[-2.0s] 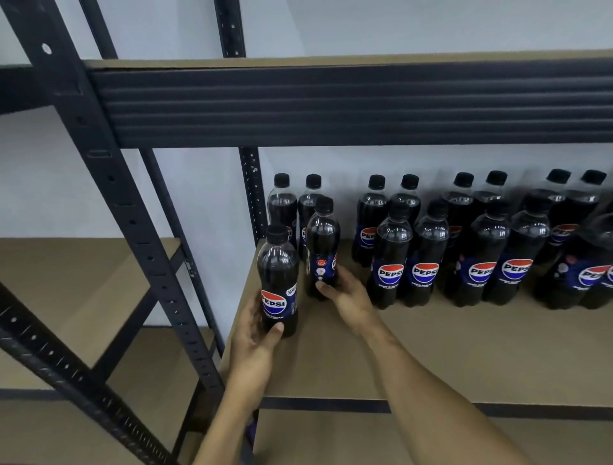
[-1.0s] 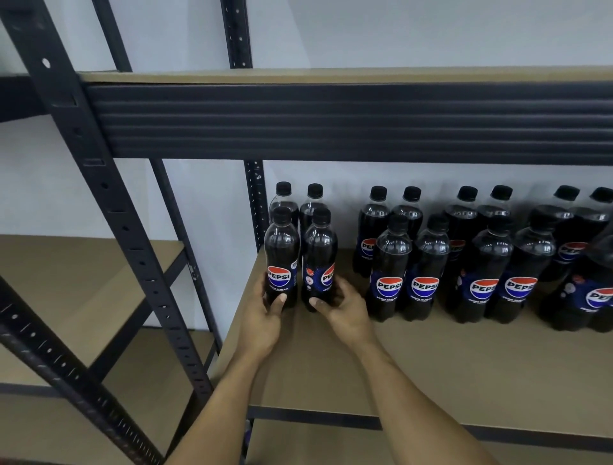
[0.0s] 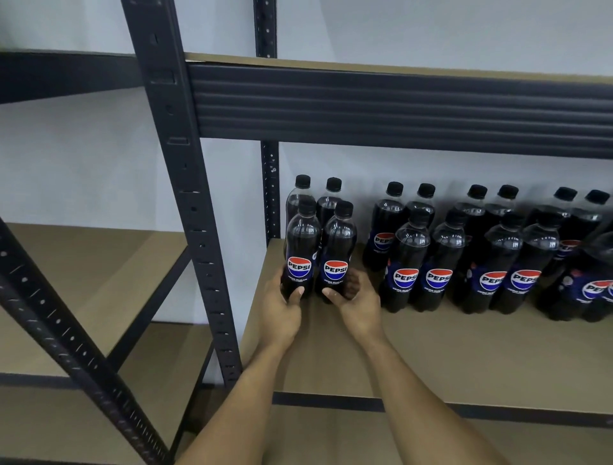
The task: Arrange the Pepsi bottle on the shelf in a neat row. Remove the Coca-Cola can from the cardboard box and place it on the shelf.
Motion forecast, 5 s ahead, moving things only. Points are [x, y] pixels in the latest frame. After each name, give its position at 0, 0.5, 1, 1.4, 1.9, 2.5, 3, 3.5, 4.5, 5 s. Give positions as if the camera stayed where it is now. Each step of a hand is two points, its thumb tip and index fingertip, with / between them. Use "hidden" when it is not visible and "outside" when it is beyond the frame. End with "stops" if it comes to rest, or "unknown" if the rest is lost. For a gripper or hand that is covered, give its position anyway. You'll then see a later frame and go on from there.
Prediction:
left hand: [301, 286]/[290, 264] [300, 288]/[289, 264] [301, 290]/[288, 265] [301, 291]/[290, 267] [307, 327]/[289, 305] [358, 426]/[335, 367] outside outside outside outside
right hand: [323, 291]/[343, 271] [325, 292]/[344, 272] [323, 293]/[342, 272] [324, 294]/[343, 274] [333, 329]/[347, 306] [408, 444]/[419, 391] outside outside outside outside

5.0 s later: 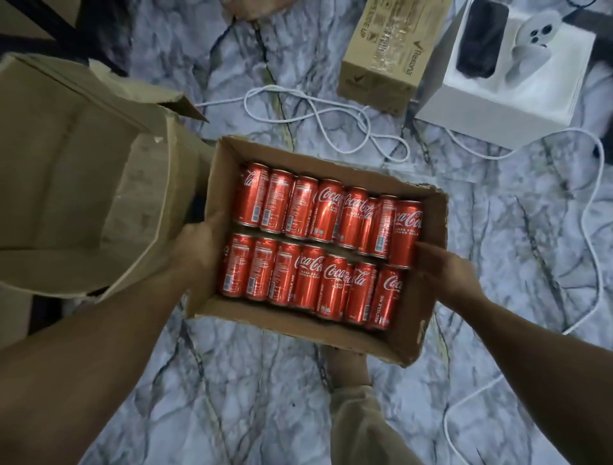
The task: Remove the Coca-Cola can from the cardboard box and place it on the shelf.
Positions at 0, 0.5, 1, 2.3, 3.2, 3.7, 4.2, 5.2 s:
cardboard box of Coca-Cola cans: [318, 251] [314, 311] [202, 409] outside outside stops
red Coca-Cola can: [236, 266] [236, 266] [236, 266] [236, 266] [236, 266] outside outside outside
red Coca-Cola can: [351, 218] [351, 218] [351, 218] [351, 218] [351, 218] [54, 437] outside hidden
left hand: [222, 227]/[218, 227] [202, 352]/[211, 327] outside/[97, 464] outside outside outside outside outside
right hand: [423, 274]/[418, 245] [406, 285]/[397, 258] [250, 342]/[249, 334] [30, 456]/[27, 422] outside [50, 463]/[55, 419] outside unknown

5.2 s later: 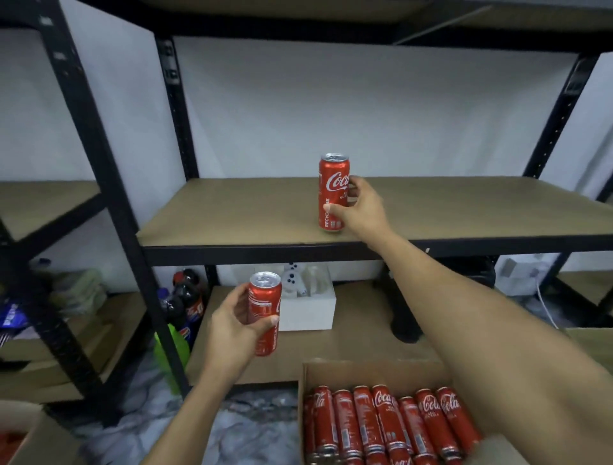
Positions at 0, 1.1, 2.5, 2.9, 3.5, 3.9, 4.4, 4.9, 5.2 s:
red Coca-Cola can: [264, 313] [226, 163] stops
red Coca-Cola can: [333, 192] [315, 184] [266, 164] stops
red Coca-Cola can: [325, 420] [325, 420] [325, 420] [325, 420] [324, 415] [328, 415] [308, 371] [246, 350] [232, 342]
red Coca-Cola can: [388, 417] [388, 417] [388, 417] [388, 417] [387, 411] [387, 408] [366, 331] [329, 183] [316, 188]
left hand: [278, 322]/[254, 283] [237, 162]/[217, 149] [243, 239]/[234, 227] [325, 390]/[319, 373] [339, 416]/[324, 413] [343, 422]/[328, 406] [321, 386]/[300, 358] [260, 365]/[237, 337] [245, 358]/[219, 328]
right hand: [325, 206]/[345, 179] [305, 208]/[325, 176] [337, 254]/[338, 231] [391, 393]/[390, 377] [380, 422]/[388, 420] [376, 415]/[388, 406] [359, 347]/[373, 316] [317, 198]/[339, 169] [305, 197]/[326, 177]

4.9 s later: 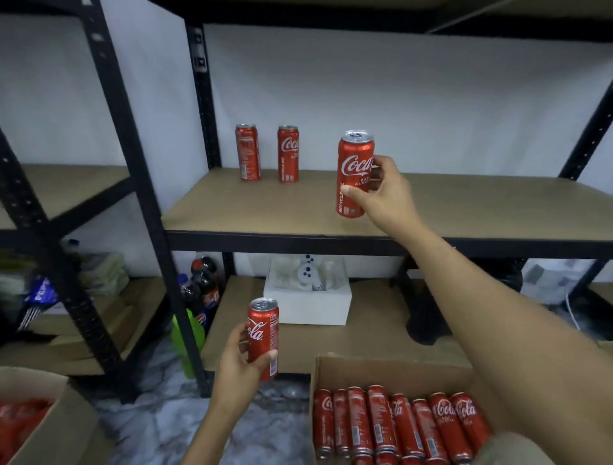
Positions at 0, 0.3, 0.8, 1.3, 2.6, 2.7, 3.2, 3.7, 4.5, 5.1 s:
red Coca-Cola can: [262, 337] [249, 329] [259, 257] [257, 165] [252, 174] stops
red Coca-Cola can: [354, 174] [340, 180] [340, 177] [340, 179] [319, 158] stops
red Coca-Cola can: [359, 420] [359, 420] [359, 420] [359, 420] [359, 420] [359, 420] [359, 420] [362, 417] [350, 399] [311, 331]
red Coca-Cola can: outside outside outside outside outside outside outside outside [417, 406] [401, 200]
left hand: [276, 354]/[255, 325] [261, 345]/[238, 314] [275, 274]/[250, 238] [273, 174]/[245, 149] [266, 200]/[246, 196] [268, 203]/[245, 202] [321, 317]/[306, 298] [383, 420]/[368, 411] [368, 409]/[349, 381] [330, 343]/[307, 311]
right hand: [342, 188]/[366, 159] [328, 188]/[350, 169] [327, 194]/[349, 176] [328, 198]/[348, 177] [327, 199]/[338, 195] [337, 210]/[346, 203] [417, 348]/[418, 318] outside/[442, 464] [409, 424]/[418, 392] [384, 206]/[409, 171]

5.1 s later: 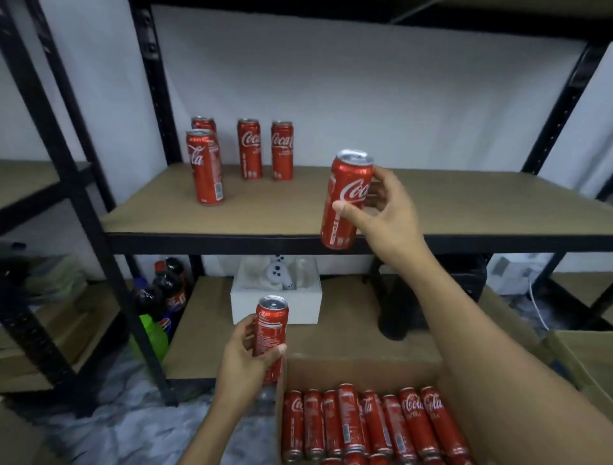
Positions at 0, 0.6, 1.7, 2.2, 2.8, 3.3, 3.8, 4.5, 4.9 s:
red Coca-Cola can: [270, 336] [254, 306] [272, 169] stops
red Coca-Cola can: [346, 199] [317, 169] [326, 164] [315, 152] stops
red Coca-Cola can: outside outside outside outside outside outside outside outside [321, 416]
red Coca-Cola can: outside outside outside outside outside outside outside [395, 377] [405, 244]
left hand: [287, 349]/[263, 316] [270, 321]/[248, 288] [291, 182]/[261, 151] [283, 206]/[258, 178] [285, 227]/[268, 216] [325, 387]/[313, 371] outside outside/[335, 453] [350, 428]/[330, 393]
right hand: [335, 205]/[362, 168] [309, 174]/[335, 154] [314, 185]/[334, 169] [307, 169]/[325, 156] [351, 224]/[356, 213] [394, 385]/[392, 356] outside [383, 387]/[389, 351] [394, 252]/[400, 209]

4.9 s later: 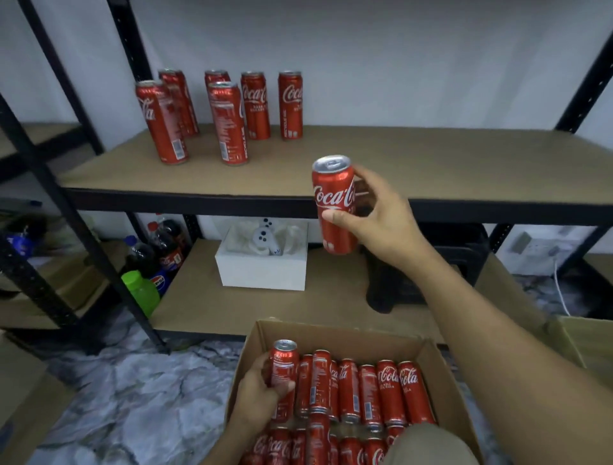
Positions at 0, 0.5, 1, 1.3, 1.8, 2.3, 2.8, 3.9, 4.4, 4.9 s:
red Coca-Cola can: [283, 377] [271, 332] [269, 280] [265, 181] [286, 140] [286, 145] stops
red Coca-Cola can: [335, 204] [333, 131] [334, 127] [331, 130] [333, 133] [333, 122] stops
red Coca-Cola can: [318, 439] [318, 439] [318, 439] [318, 439] [318, 439] [318, 439] [318, 439] [318, 439] [319, 445] [302, 383]
red Coca-Cola can: [320, 381] [320, 381] [320, 381] [320, 381] [320, 381] [320, 381] [320, 381] [320, 381] [321, 378] [338, 344]
left hand: [296, 390]/[284, 356] [283, 347]/[264, 313] [287, 282]/[262, 250] [299, 175]/[259, 138] [311, 128]/[278, 103] [286, 178]/[275, 165] [283, 177]/[277, 164] [295, 398]/[293, 397] [333, 448]/[314, 425] [318, 397]/[303, 363]
right hand: [326, 214]/[343, 166] [323, 127]/[348, 99] [323, 148]/[345, 116] [327, 143]/[343, 116] [328, 143]/[345, 118] [325, 135]/[343, 110] [333, 155]/[345, 151] [328, 379]/[340, 367] [310, 378]/[327, 363] [332, 355]/[341, 314]

